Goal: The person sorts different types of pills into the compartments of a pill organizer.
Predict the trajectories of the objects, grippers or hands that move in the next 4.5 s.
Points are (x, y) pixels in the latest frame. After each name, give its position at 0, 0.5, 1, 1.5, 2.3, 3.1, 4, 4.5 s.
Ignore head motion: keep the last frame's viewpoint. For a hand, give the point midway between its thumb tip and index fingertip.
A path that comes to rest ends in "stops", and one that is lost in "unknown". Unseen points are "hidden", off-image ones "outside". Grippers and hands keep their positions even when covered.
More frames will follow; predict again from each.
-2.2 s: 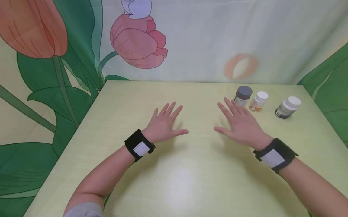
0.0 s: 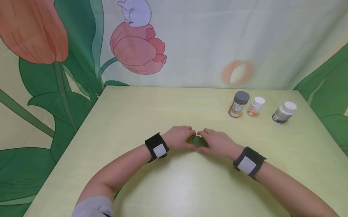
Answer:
gray pill bottle with white and orange label: (238, 107) (238, 107) (238, 107) (238, 107) (238, 107) (238, 107) (237, 109) (239, 124)
gray bottle cap with orange inside: (241, 97) (241, 97) (241, 97) (241, 97) (241, 97) (241, 97) (242, 100) (244, 115)
left hand: (194, 142) (194, 143) (193, 143) (193, 143) (192, 142) (180, 109) (181, 115) (181, 115)
right hand: (197, 141) (203, 143) (205, 142) (205, 140) (199, 125) (242, 100) (235, 102) (236, 116)

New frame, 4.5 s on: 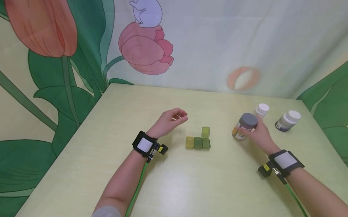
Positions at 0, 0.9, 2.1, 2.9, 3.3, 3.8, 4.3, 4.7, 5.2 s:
gray pill bottle with white and orange label: (243, 129) (216, 162) (206, 163) stops
gray bottle cap with orange inside: (249, 121) (221, 154) (211, 158) stops
left hand: (186, 117) (185, 116) (211, 167) (208, 168) stops
right hand: (240, 121) (212, 156) (203, 159) (208, 154) (209, 157) (198, 158) (209, 153) (210, 156) (202, 156)

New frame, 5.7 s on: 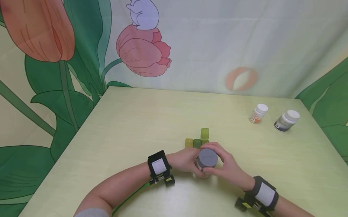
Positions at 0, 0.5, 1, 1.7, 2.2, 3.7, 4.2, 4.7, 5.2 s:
gray pill bottle with white and orange label: (205, 166) (205, 165) (206, 164) (206, 164) (205, 164) (221, 147) (222, 137) (219, 143) (219, 143)
gray bottle cap with orange inside: (208, 158) (208, 157) (221, 146) (236, 146) (241, 150) hidden (239, 155) stops
left hand: (206, 169) (206, 168) (207, 168) (207, 169) (207, 168) (198, 144) stops
right hand: (201, 156) (206, 153) (218, 144) (231, 145) (233, 147) (215, 141) (214, 135) (212, 141) (212, 142)

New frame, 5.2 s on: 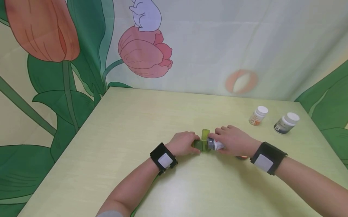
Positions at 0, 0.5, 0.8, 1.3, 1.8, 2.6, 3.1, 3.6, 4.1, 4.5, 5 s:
gray pill bottle with white and orange label: (219, 145) (218, 144) (218, 144) (217, 144) (218, 144) (222, 149) (210, 165) stops
gray bottle cap with orange inside: (242, 157) (242, 157) (242, 157) (242, 157) (242, 157) (242, 157) (242, 157) (242, 157) (242, 157) (240, 152) (235, 146)
left hand: (199, 146) (199, 146) (199, 146) (199, 146) (199, 146) (199, 145) (198, 145) (198, 144) (213, 155) (212, 166) (211, 166)
right hand: (212, 143) (211, 143) (211, 142) (211, 142) (213, 142) (218, 145) (207, 161) (205, 162) (226, 149) (233, 151) (230, 145)

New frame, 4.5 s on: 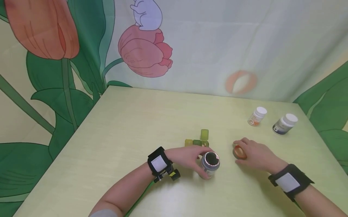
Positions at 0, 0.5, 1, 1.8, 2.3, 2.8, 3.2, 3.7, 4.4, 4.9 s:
gray bottle cap with orange inside: (240, 152) (236, 146) (215, 144) (211, 157) (210, 158) (211, 158) (211, 158) (212, 158) (212, 157) (215, 158)
right hand: (232, 151) (229, 146) (216, 143) (213, 158) (212, 159) (212, 159) (208, 154) stops

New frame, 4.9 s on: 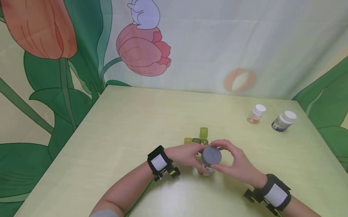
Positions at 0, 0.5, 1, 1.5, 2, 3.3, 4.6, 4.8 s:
right hand: (210, 153) (210, 153) (208, 153) (217, 150) (210, 150) (209, 150) (210, 151) (205, 151)

